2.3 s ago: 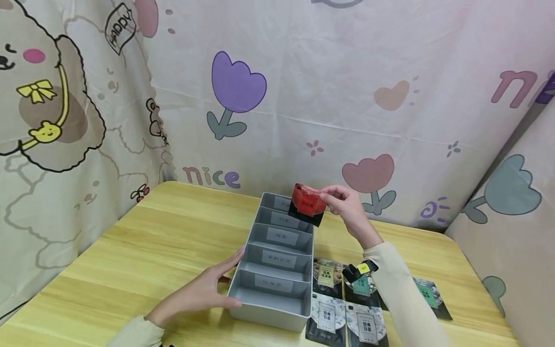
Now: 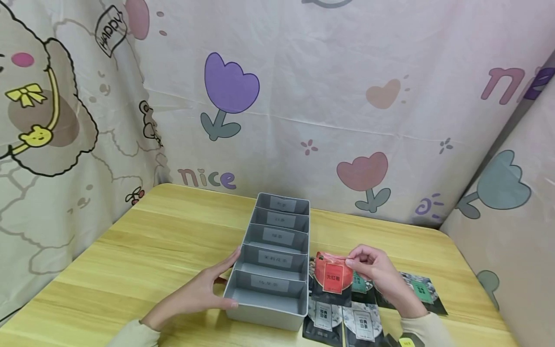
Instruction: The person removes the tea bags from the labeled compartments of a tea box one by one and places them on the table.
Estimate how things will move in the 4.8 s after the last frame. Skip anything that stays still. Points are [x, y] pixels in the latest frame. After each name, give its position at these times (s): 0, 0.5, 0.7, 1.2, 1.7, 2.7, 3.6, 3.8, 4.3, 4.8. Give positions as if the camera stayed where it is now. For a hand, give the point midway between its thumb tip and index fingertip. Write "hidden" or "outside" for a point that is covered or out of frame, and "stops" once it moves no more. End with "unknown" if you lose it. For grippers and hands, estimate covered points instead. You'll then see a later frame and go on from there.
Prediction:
red and black tea bag: [332, 279] [354, 289] [364, 295] [402, 314] hidden hidden [403, 328] stops
right hand: [343, 265] [364, 276] [372, 281] [407, 297] unknown

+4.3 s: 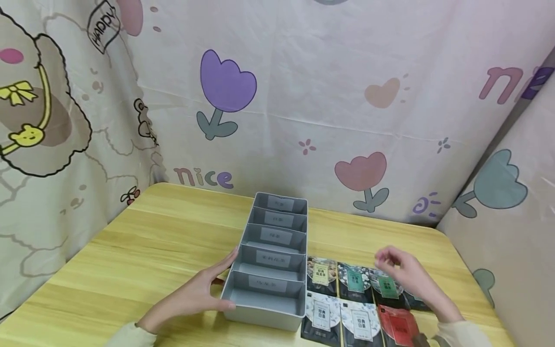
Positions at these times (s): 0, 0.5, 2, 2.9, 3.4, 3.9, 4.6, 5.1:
right hand: [371, 266] [338, 223] [288, 217] [289, 218] [293, 217] [296, 208] [294, 193] [296, 202]

